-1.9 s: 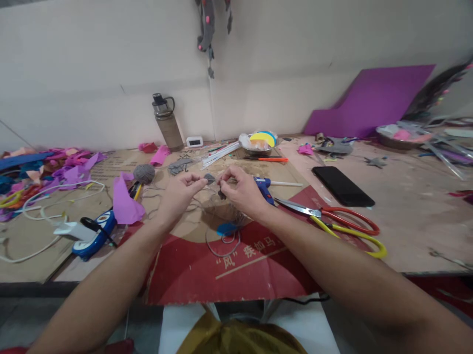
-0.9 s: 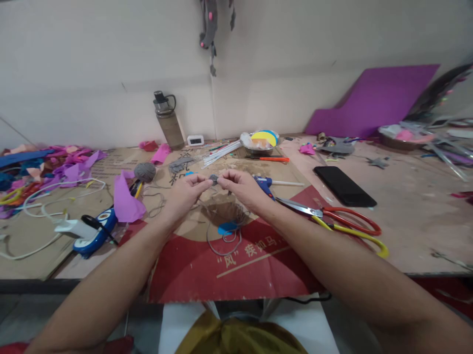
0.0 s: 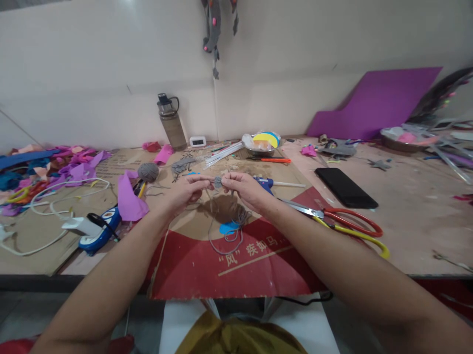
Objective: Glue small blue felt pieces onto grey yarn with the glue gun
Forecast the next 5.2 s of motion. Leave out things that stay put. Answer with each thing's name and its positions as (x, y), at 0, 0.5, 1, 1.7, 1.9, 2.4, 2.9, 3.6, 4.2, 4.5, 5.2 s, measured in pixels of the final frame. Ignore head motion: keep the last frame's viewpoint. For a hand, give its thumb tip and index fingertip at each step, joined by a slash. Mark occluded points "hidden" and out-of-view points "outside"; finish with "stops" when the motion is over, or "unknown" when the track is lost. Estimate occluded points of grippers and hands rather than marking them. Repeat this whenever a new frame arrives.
grey felt piece on grey yarn: (217, 182) (214, 181) (204, 175) (197, 187) (199, 177) (202, 172) stops
blue glue gun: (265, 183) (265, 183) (258, 185) (263, 158) (243, 168) (242, 169) (242, 169) (243, 169) (242, 170) (242, 170) (250, 178)
left hand: (211, 182)/(214, 183) (213, 183)/(208, 190) (203, 176)/(198, 183) (195, 182)/(197, 182) (198, 177)/(199, 179) (202, 173)/(200, 179) stops
right hand: (221, 180)/(227, 188) (220, 180)/(223, 188) (260, 189)/(274, 194) (261, 173)/(257, 166) (240, 183)/(241, 173) (241, 186)/(241, 177) (241, 186)/(241, 177) (240, 185)/(243, 181) (241, 186)/(244, 183) (241, 187)/(244, 183) (251, 177)/(260, 177)

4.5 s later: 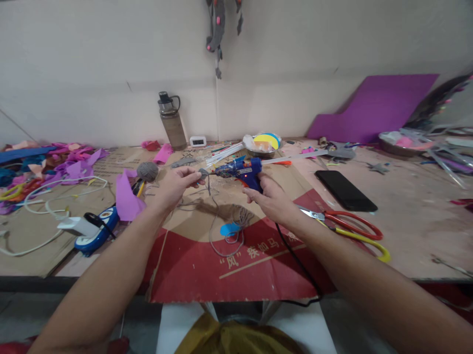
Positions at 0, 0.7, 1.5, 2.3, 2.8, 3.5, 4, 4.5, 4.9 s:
grey felt piece on grey yarn: (203, 173) (203, 171) (207, 175) (213, 177) (215, 180) (218, 184) (217, 179) (213, 183) (209, 181)
blue glue gun: (245, 171) (251, 179) (260, 181) stops
left hand: (202, 173)/(201, 178) (201, 172)/(199, 178) (205, 176)/(201, 181) (212, 179)/(206, 184) (214, 181)/(208, 189) (217, 185)/(210, 189) (214, 182)/(207, 189) (214, 184)/(208, 188) (209, 182)/(197, 187)
right hand: (243, 188)/(245, 184) (252, 178)/(262, 179) (218, 176)/(217, 182) (221, 177)/(220, 183) (221, 178)/(225, 186) (223, 183)/(227, 188) (222, 180)/(223, 188) (222, 182)/(220, 178) (238, 168)/(241, 176)

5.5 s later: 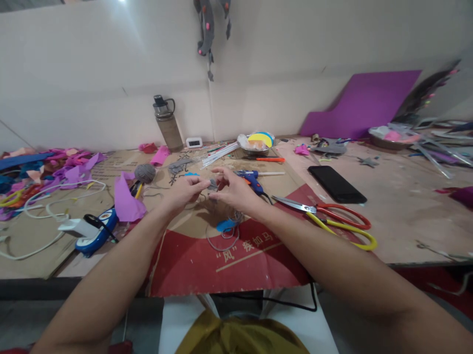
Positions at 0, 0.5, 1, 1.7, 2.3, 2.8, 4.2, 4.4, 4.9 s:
grey felt piece on grey yarn: (213, 184) (212, 184) (213, 184) (213, 182) (214, 179) (215, 179) (217, 179) (215, 179) (206, 173)
left hand: (212, 181)/(205, 191) (208, 184)/(204, 186) (202, 175)/(197, 182) (194, 171)/(189, 175) (195, 171)/(193, 171) (207, 177)/(201, 184) (213, 182)/(214, 189) (211, 181)/(211, 187) (204, 177)/(203, 184)
right hand: (209, 195)/(210, 172) (213, 191)/(209, 181) (211, 189)/(207, 182) (214, 184)/(212, 181) (214, 184)/(212, 179) (212, 187)/(212, 177) (214, 185)/(213, 176) (210, 190)/(210, 170) (247, 186)/(252, 186)

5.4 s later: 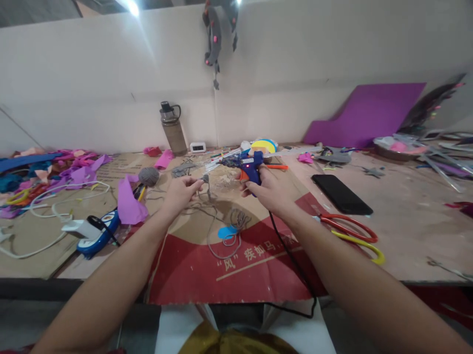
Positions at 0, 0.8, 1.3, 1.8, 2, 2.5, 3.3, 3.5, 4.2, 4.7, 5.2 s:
grey felt piece on grey yarn: (205, 178) (205, 178) (206, 178) (206, 178) (206, 178) (205, 177) (202, 176) (202, 176) (209, 178) (217, 181) (217, 186)
blue glue gun: (248, 165) (235, 176) (235, 176) (235, 176) (235, 176) (235, 176) (250, 173) (247, 176) (256, 183) stops
left hand: (203, 181)/(202, 188) (205, 180)/(202, 189) (205, 180)/(202, 188) (205, 181)/(202, 188) (205, 181)/(203, 188) (203, 179)/(201, 185) (201, 179)/(199, 187) (200, 178)/(199, 185) (207, 180)/(206, 190) (215, 186)/(210, 191) (212, 187)/(207, 193)
right hand: (247, 183)/(243, 170) (235, 191)/(231, 181) (236, 192)/(232, 181) (236, 192)/(232, 179) (236, 192)/(232, 180) (236, 192)/(231, 178) (246, 181)/(250, 179) (244, 183)/(248, 182) (215, 184)/(216, 178) (220, 183)/(220, 188) (221, 185)/(224, 190)

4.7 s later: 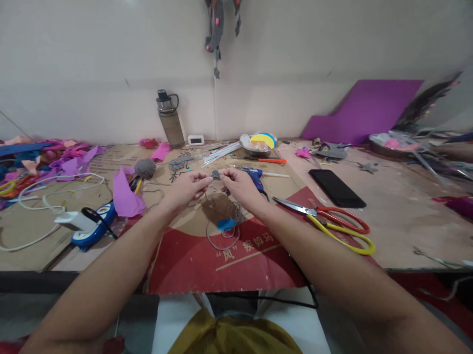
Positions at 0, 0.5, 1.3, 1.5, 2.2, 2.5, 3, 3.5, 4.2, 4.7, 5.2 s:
grey felt piece on grey yarn: (216, 174) (216, 179) (216, 181) (215, 182) (217, 181) (216, 181) (217, 182) (225, 176) (218, 182) (216, 187) (216, 190)
left hand: (214, 179)/(209, 184) (211, 179)/(206, 186) (214, 179)/(209, 185) (215, 180)/(210, 186) (208, 177)/(212, 181) (212, 181)/(206, 186) (217, 184)/(208, 189) (213, 185)/(209, 189) (210, 171)/(212, 181) (218, 187)/(215, 193) (218, 191)/(211, 194)
right hand: (219, 176)/(219, 181) (221, 178)/(223, 183) (221, 182)/(224, 185) (221, 183)/(223, 185) (221, 184)/(225, 186) (220, 184)/(225, 186) (222, 185)/(225, 186) (230, 176)/(236, 179) (221, 185)/(227, 186) (218, 185)/(224, 191) (223, 182)/(216, 174)

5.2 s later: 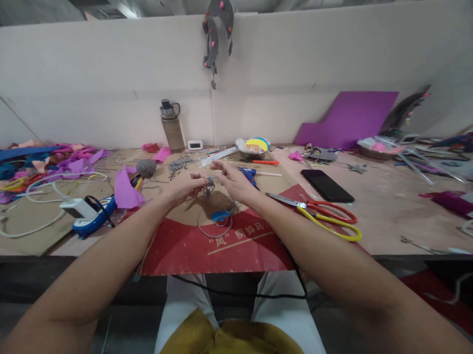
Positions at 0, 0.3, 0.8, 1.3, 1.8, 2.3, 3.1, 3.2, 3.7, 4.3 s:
right hand: (217, 175)/(210, 168) (213, 181)/(219, 187) (227, 157)/(230, 168) (217, 174)/(216, 174) (220, 170)/(228, 185) (214, 179)/(208, 179) (215, 176)/(213, 181) (214, 179)/(211, 182) (218, 179)/(216, 180) (238, 160)/(232, 155)

